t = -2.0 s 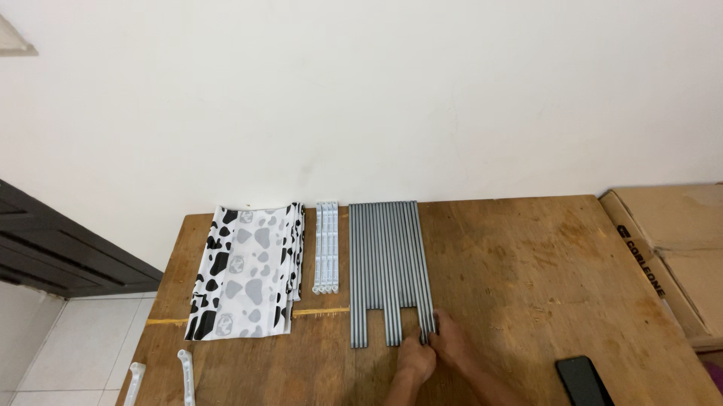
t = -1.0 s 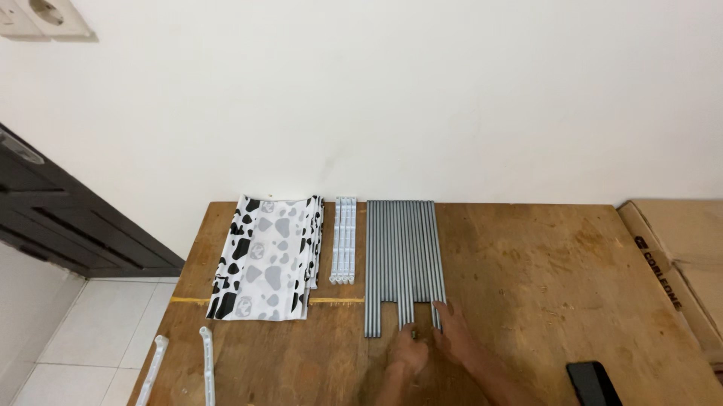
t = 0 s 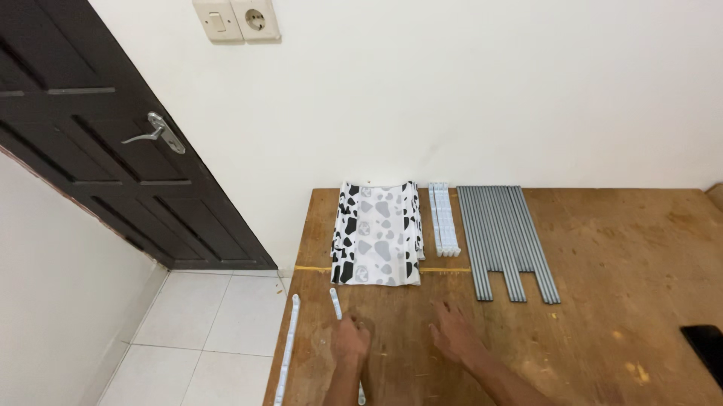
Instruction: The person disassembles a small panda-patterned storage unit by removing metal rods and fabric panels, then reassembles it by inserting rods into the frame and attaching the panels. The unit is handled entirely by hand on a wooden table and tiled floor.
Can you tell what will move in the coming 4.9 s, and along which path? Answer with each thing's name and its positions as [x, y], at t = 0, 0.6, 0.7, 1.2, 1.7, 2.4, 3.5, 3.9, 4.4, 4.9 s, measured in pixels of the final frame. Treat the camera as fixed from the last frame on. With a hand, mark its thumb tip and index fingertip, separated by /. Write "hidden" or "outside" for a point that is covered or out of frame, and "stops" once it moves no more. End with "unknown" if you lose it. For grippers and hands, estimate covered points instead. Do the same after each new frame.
white plastic connector bar: [288, 352] [303, 342] [303, 346] [307, 338] [334, 320] [392, 301] [451, 262] [448, 250] stops
white plastic connector bar: [338, 312] [338, 312] [338, 312] [350, 345] [363, 335] [401, 300] [461, 251] [456, 243] [467, 232] [475, 243]
left hand: [361, 324]/[354, 318] [310, 359]/[296, 349] [308, 360]/[294, 354] [315, 357]/[300, 346] [342, 325]/[335, 321] [398, 306]/[402, 309] [451, 288]/[457, 296] [457, 281]/[454, 282] [447, 282]/[446, 282] [446, 284]/[444, 283]
right hand: [434, 327]/[436, 301] [376, 373]/[390, 368] [368, 380]/[383, 375] [360, 387]/[374, 379] [381, 369]/[388, 368] [403, 330]/[408, 333] [460, 286]/[461, 293] [456, 273]/[457, 276] [471, 265]/[474, 273] [482, 276]/[487, 281]

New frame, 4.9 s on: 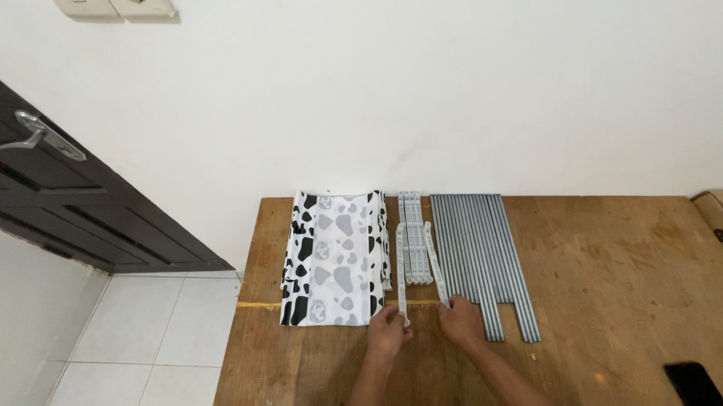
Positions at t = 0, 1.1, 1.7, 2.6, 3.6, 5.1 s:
white plastic connector bar: [401, 274] [403, 269] [406, 265] [403, 253] [409, 254] [425, 312]
white plastic connector bar: [435, 268] [434, 265] [438, 265] [434, 253] [440, 253] [458, 316]
left hand: [401, 314]/[400, 310] [408, 332]/[398, 312] [405, 334]/[399, 306] [402, 323]/[396, 294] [408, 316]/[399, 284] outside
right hand: [442, 305]/[447, 308] [434, 314]/[442, 304] [454, 326]/[447, 304] [449, 316]/[440, 288] [449, 313]/[447, 277] outside/[271, 390]

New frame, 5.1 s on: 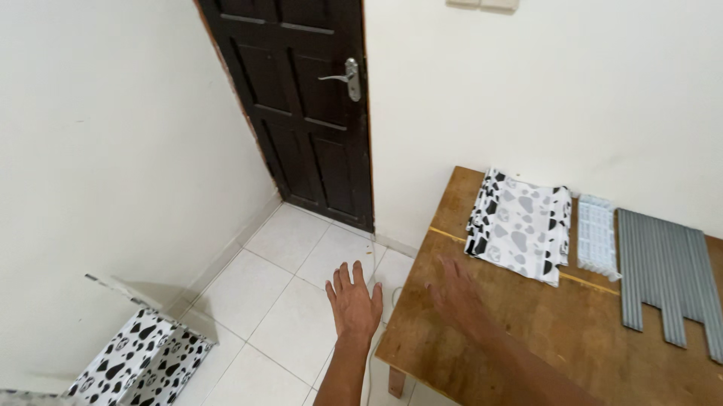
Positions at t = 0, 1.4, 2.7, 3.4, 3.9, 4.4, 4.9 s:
panda-patterned storage rack: [141, 361] [141, 361] [141, 361] [141, 361] [126, 363] [131, 367] [125, 373]
panda-patterned fabric panel: [133, 297] [133, 297] [133, 297] [133, 297] [123, 304] [129, 313] [121, 321]
left hand: [377, 286]/[355, 264] outside outside outside outside outside outside
right hand: [430, 285]/[443, 256] [171, 355]/[173, 322] [77, 346]/[84, 321] [102, 326]/[113, 310] [119, 312]/[129, 299] [130, 312]/[139, 306] [132, 306]/[140, 302]

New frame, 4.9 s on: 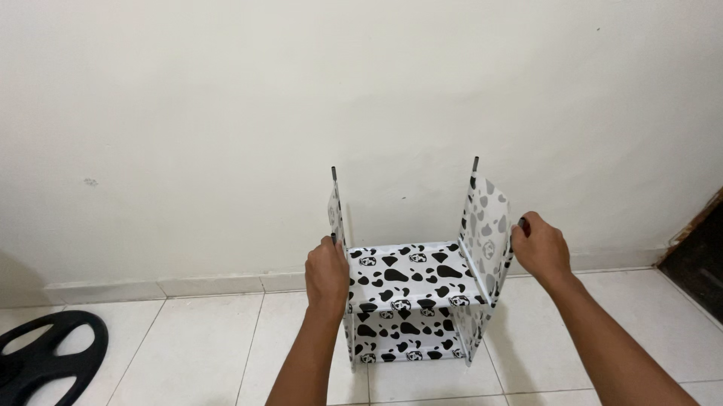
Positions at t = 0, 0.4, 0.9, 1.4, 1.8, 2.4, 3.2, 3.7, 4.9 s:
panda-patterned fabric panel: [337, 220] [333, 216] [328, 222] [328, 222] [328, 221] [331, 225] [334, 234] [328, 233] [333, 124]
panda-patterned fabric panel: [487, 233] [482, 228] [478, 221] stops
left hand: [339, 243]/[337, 255] [343, 241]/[339, 251] [342, 269]/[337, 274] [336, 270]/[338, 282] [338, 272]/[337, 283] [336, 269]/[335, 281] [353, 320]/[343, 317] [352, 330]/[344, 329] [352, 331]/[345, 331]
right hand: [516, 228]/[522, 232] [515, 224]/[522, 227] [467, 216]/[489, 200] [322, 242]/[336, 235] [326, 204]/[337, 225] [333, 228]/[339, 232] [337, 229]/[345, 234] [331, 224]/[339, 229] [347, 89]/[355, 96]

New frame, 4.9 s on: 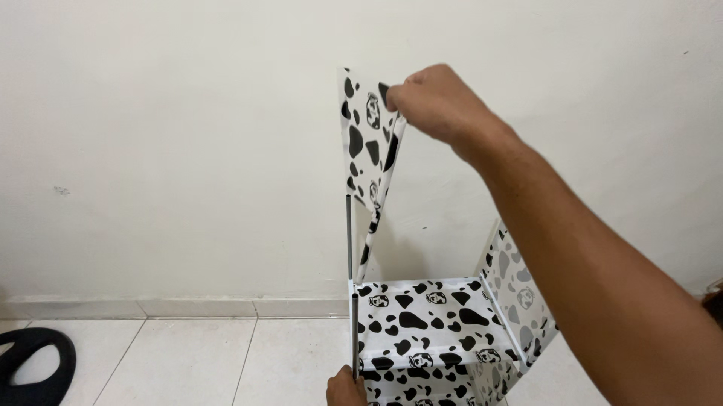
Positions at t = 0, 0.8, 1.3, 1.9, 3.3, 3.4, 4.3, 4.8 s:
panda-patterned fabric panel: [368, 152] [463, 263] [477, 264] [457, 291] [444, 315] stops
panda-patterned fabric panel: [516, 288] [516, 288] [516, 288] [516, 288] [516, 288] [516, 288] [531, 281] [534, 265]
left hand: [360, 381]/[352, 380] [491, 357]/[433, 317] [452, 302]/[447, 282] [431, 303]/[439, 310] [458, 362]/[460, 384] [466, 355]/[464, 369] [539, 354]/[530, 354] [496, 312]/[490, 308]
right hand: [394, 111]/[404, 121] [459, 224]/[471, 236] [474, 246]/[473, 276] [481, 319]/[470, 319] [523, 279]/[523, 275] [548, 261]/[553, 256] [559, 269]/[568, 276] [570, 246]/[578, 251]

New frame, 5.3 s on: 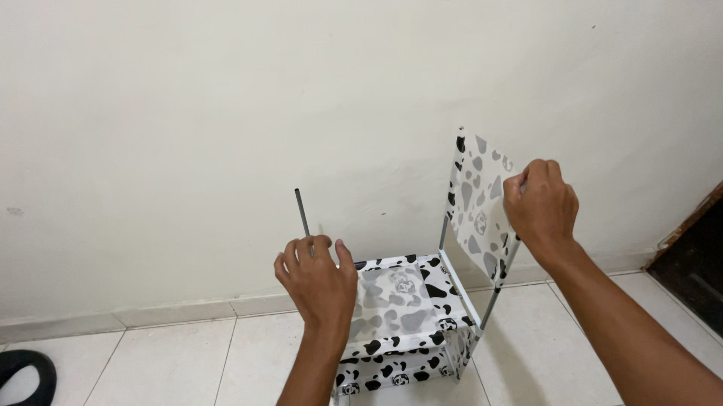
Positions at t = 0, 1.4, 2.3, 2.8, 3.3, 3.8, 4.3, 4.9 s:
panda-patterned fabric panel: [482, 209] [515, 110] [381, 237] [392, 294] [395, 301] [394, 302] [405, 301] [390, 295]
left hand: [337, 246]/[327, 245] [341, 258]/[331, 268] [342, 259]/[334, 269] [342, 261]/[335, 269] [344, 262]/[337, 271] [344, 262]/[336, 270] [345, 264]/[337, 271] [319, 272]/[296, 262]
right hand: [520, 178]/[527, 180] [576, 43]/[580, 49] [419, 197]/[414, 204] [441, 307]/[438, 311] [435, 328]/[446, 333] [439, 332]/[445, 324] [455, 332]/[462, 326] [373, 302]/[378, 289]

